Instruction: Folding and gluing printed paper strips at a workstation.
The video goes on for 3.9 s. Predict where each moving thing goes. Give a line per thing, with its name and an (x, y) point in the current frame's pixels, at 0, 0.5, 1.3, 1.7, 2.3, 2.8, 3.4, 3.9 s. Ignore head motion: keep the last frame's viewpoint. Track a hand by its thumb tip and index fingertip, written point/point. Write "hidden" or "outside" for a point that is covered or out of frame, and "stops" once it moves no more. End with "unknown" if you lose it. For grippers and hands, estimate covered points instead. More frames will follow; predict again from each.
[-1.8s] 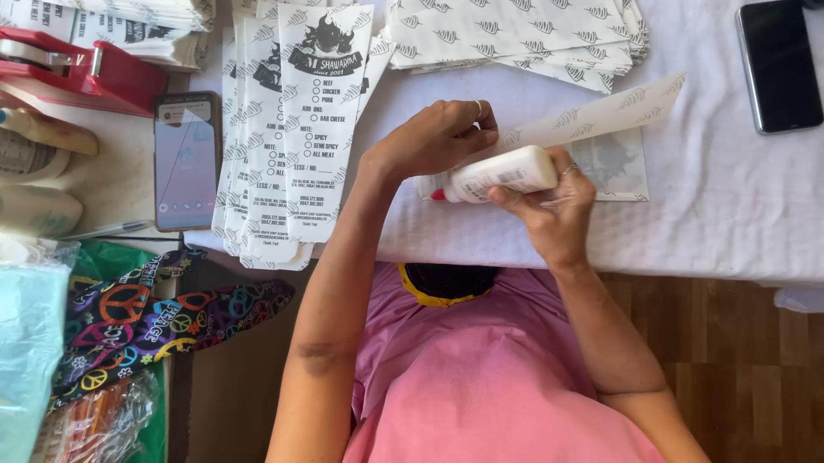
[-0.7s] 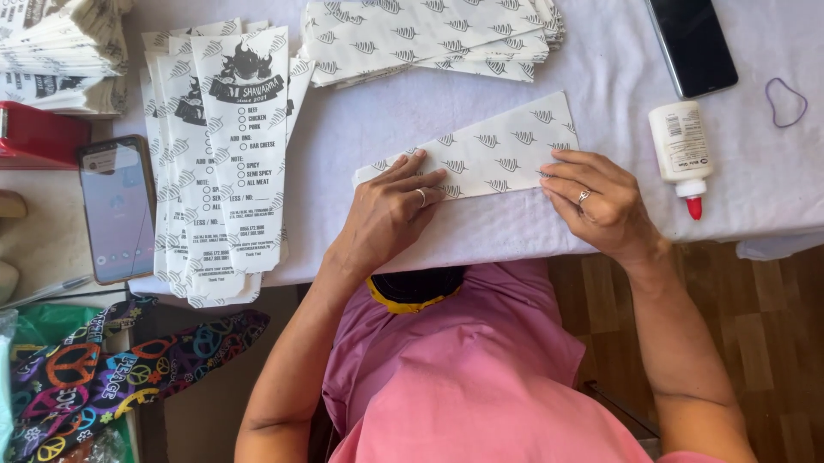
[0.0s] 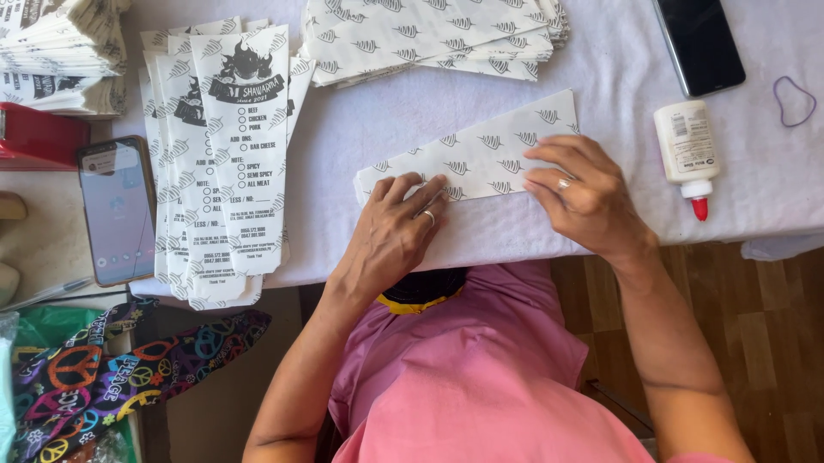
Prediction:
white glue bottle with red tip: (688, 150) (688, 150) (688, 150) (688, 150) (688, 150) (688, 150) (686, 156) (716, 149)
printed paper shawarma sleeve: (474, 156) (471, 159) (473, 160) (467, 158) (486, 229) (236, 124) (228, 152) (228, 152)
printed paper shawarma sleeve: hidden hidden hidden hidden (430, 24) (450, 107) (476, 149) (476, 151)
left hand: (442, 215)/(444, 207) (422, 234)/(426, 203) (448, 232)/(375, 163) (492, 263)/(466, 187) (459, 261)/(471, 254) (181, 156)/(142, 133) (421, 192)/(419, 156) (420, 188)/(422, 189)
right hand: (526, 175)/(527, 177) (510, 187)/(520, 116) (516, 191)/(518, 110) (525, 183)/(521, 106) (521, 60)/(516, 26) (511, 124)/(495, 127) (666, 162)/(702, 138) (716, 153)/(743, 128)

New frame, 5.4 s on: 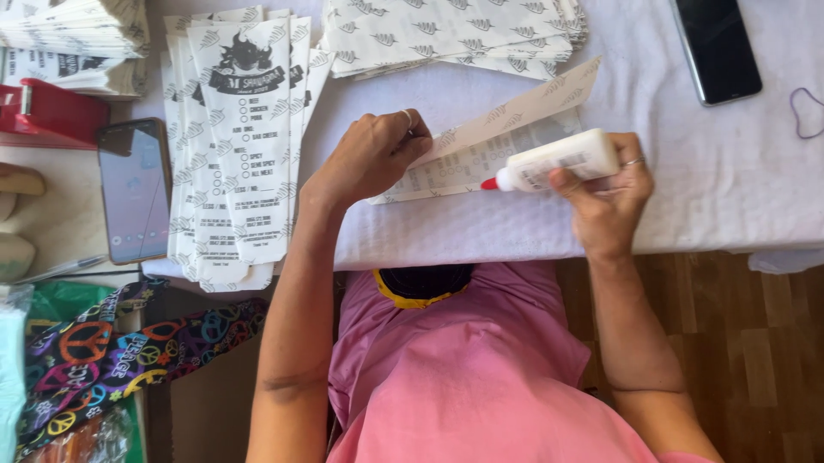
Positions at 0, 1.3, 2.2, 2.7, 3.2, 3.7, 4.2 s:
white glue bottle with red tip: (556, 163) (690, 142) stops
printed paper shawarma sleeve: (483, 141) (481, 146) (474, 149) (488, 148) (491, 147) (467, 197) (247, 136)
left hand: (422, 141)/(420, 149) (444, 191)/(451, 192) (398, 225)/(405, 193) (486, 220)/(447, 139) (506, 263)/(480, 166) (411, 234)/(410, 191) (229, 160)/(197, 127)
right hand: (551, 168)/(592, 150) (578, 164)/(573, 162) (532, 167)/(545, 90) (532, 169)/(548, 88) (534, 172)/(552, 89) (577, 145)/(572, 88) (476, 66)/(468, 14)

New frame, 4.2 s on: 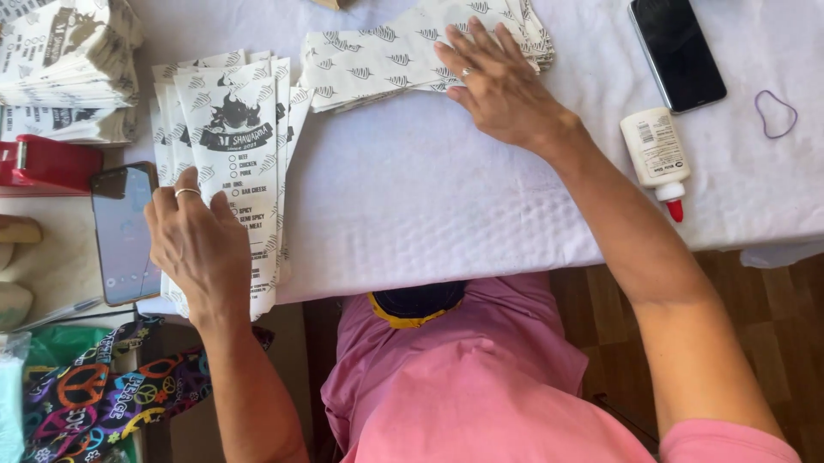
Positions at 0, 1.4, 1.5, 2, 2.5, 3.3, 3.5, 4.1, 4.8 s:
black smartphone: (677, 53) (708, 41) (720, 42) (722, 50) (730, 61) (735, 71) (739, 72) (740, 73) (745, 78)
printed paper shawarma sleeve: (412, 54) (477, 172) stops
left hand: (218, 197)/(186, 169) (436, 212)/(431, 187) stops
right hand: (450, 92)/(438, 46) (662, 84)/(758, 11) (669, 89)/outside (678, 117)/(771, 36) (689, 125)/(776, 45) (691, 132)/(781, 61) (690, 134)/(786, 63) (692, 135)/(782, 65) (691, 136)/(789, 67)

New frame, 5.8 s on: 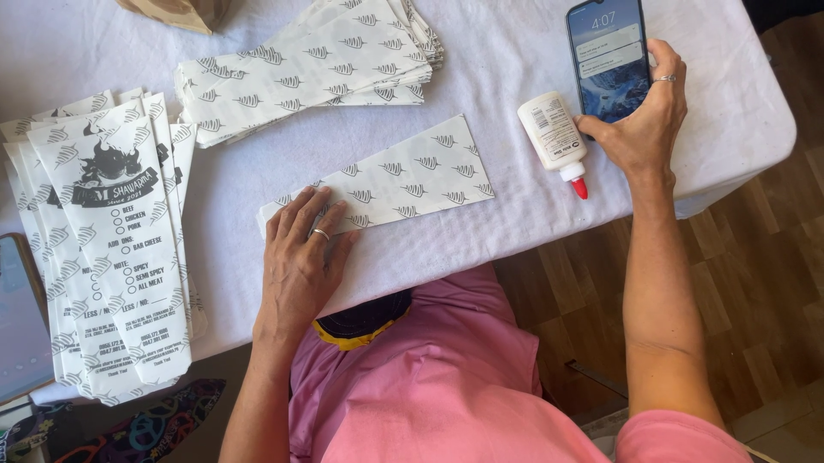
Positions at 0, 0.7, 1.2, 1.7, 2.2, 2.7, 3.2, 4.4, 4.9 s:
white glue bottle with red tip: (552, 136) (552, 136) (552, 136) (553, 137) (530, 163) (553, 160) (518, 179) (406, 183) (518, 159)
black smartphone: (609, 59) (610, 60) (617, 64) (608, 81) stops
printed paper shawarma sleeve: (386, 179) (388, 179) (387, 182) (384, 177) (386, 188) (386, 186) (385, 189) (360, 198) (380, 190)
left hand: (354, 231)/(342, 205) (354, 230)/(343, 205) (347, 231)/(341, 207) (337, 220)/(336, 217) (325, 199)/(311, 210) (317, 202)/(308, 210) (314, 201)/(311, 209) (337, 235)/(340, 211) (348, 264)/(359, 231)
right hand: (583, 117)/(651, 45) (584, 118)/(651, 47) (592, 111)/(659, 58) (552, 146)/(577, 105) (521, 181)/(558, 149) (541, 171)/(582, 153) (510, 189)/(554, 174) (415, 195)/(435, 170) (527, 142)/(526, 122)

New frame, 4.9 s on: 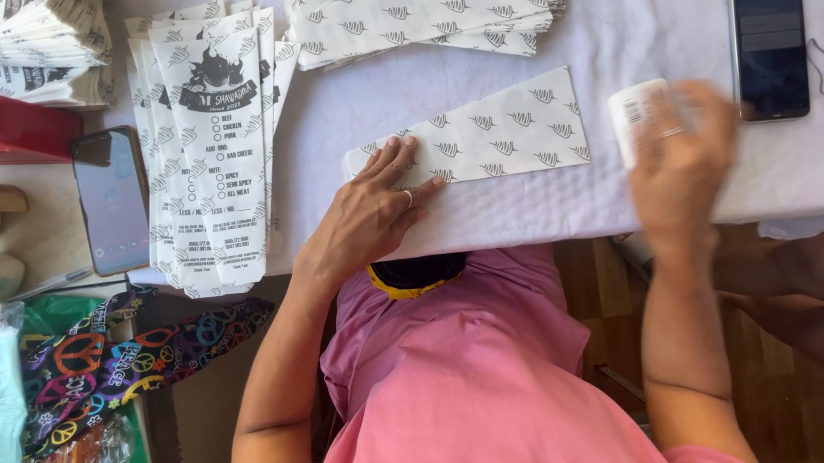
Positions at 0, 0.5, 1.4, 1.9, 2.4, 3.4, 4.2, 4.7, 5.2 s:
white glue bottle with red tip: (640, 125) (656, 129) (656, 129) (656, 129) (708, 125) (701, 144) (490, 164) (518, 137) (682, 105)
printed paper shawarma sleeve: (479, 136) (473, 139) (323, 147) (214, 156) (207, 153) stops
printed paper shawarma sleeve: hidden hidden (430, 13) (478, 137) (484, 136) (497, 133) (487, 123) (484, 123) (487, 138)
left hand: (423, 210)/(441, 179) (383, 222)/(399, 184) (267, 185)/(248, 183) (248, 172)/(260, 150) (438, 181)/(437, 159) (414, 133)/(404, 148) (412, 129)/(404, 140) (430, 166)/(426, 145) (429, 185)/(432, 183)
right hand: (651, 108)/(654, 87) (552, 215)/(581, 140) (463, 47)/(442, 21) (591, 135)/(584, 120) (688, 126)/(715, 111) (688, 149)/(733, 144) (483, 175)/(516, 157) (520, 143)/(562, 131) (657, 113)/(656, 117)

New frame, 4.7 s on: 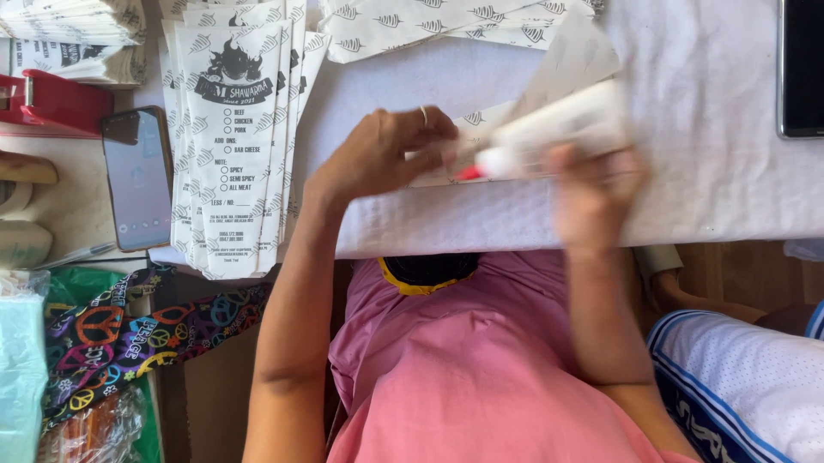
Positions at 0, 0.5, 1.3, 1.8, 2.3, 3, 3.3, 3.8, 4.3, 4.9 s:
white glue bottle with red tip: (551, 134) (728, 111) (729, 127) (729, 127) (729, 127) (729, 127) (729, 127) (729, 127) (729, 127) (793, 115)
printed paper shawarma sleeve: (515, 118) (518, 133) (508, 134) (501, 133) (506, 131) (498, 136) (512, 138) (453, 208) (218, 111) (224, 133)
printed paper shawarma sleeve: hidden hidden hidden hidden hidden hidden hidden outside (500, 122) (516, 125)
left hand: (456, 159)/(453, 137) (453, 178)/(456, 177) (446, 179)/(454, 171) (452, 201)/(459, 173) (492, 155)/(493, 153) (391, 179)/(367, 142) (509, 211)/(499, 155) (414, 228)/(408, 189) (239, 137)/(238, 124) (461, 165)/(466, 152)
right hand: (551, 141)/(595, 131) (699, 118)/(697, 122) (595, 161)/(591, 166) (519, 156)/(518, 128) (544, 170)/(551, 80) (543, 170)/(557, 75) (555, 171)/(594, 58) (514, 18)/outside (509, 170)/(513, 136) (779, 112)/(787, 101)

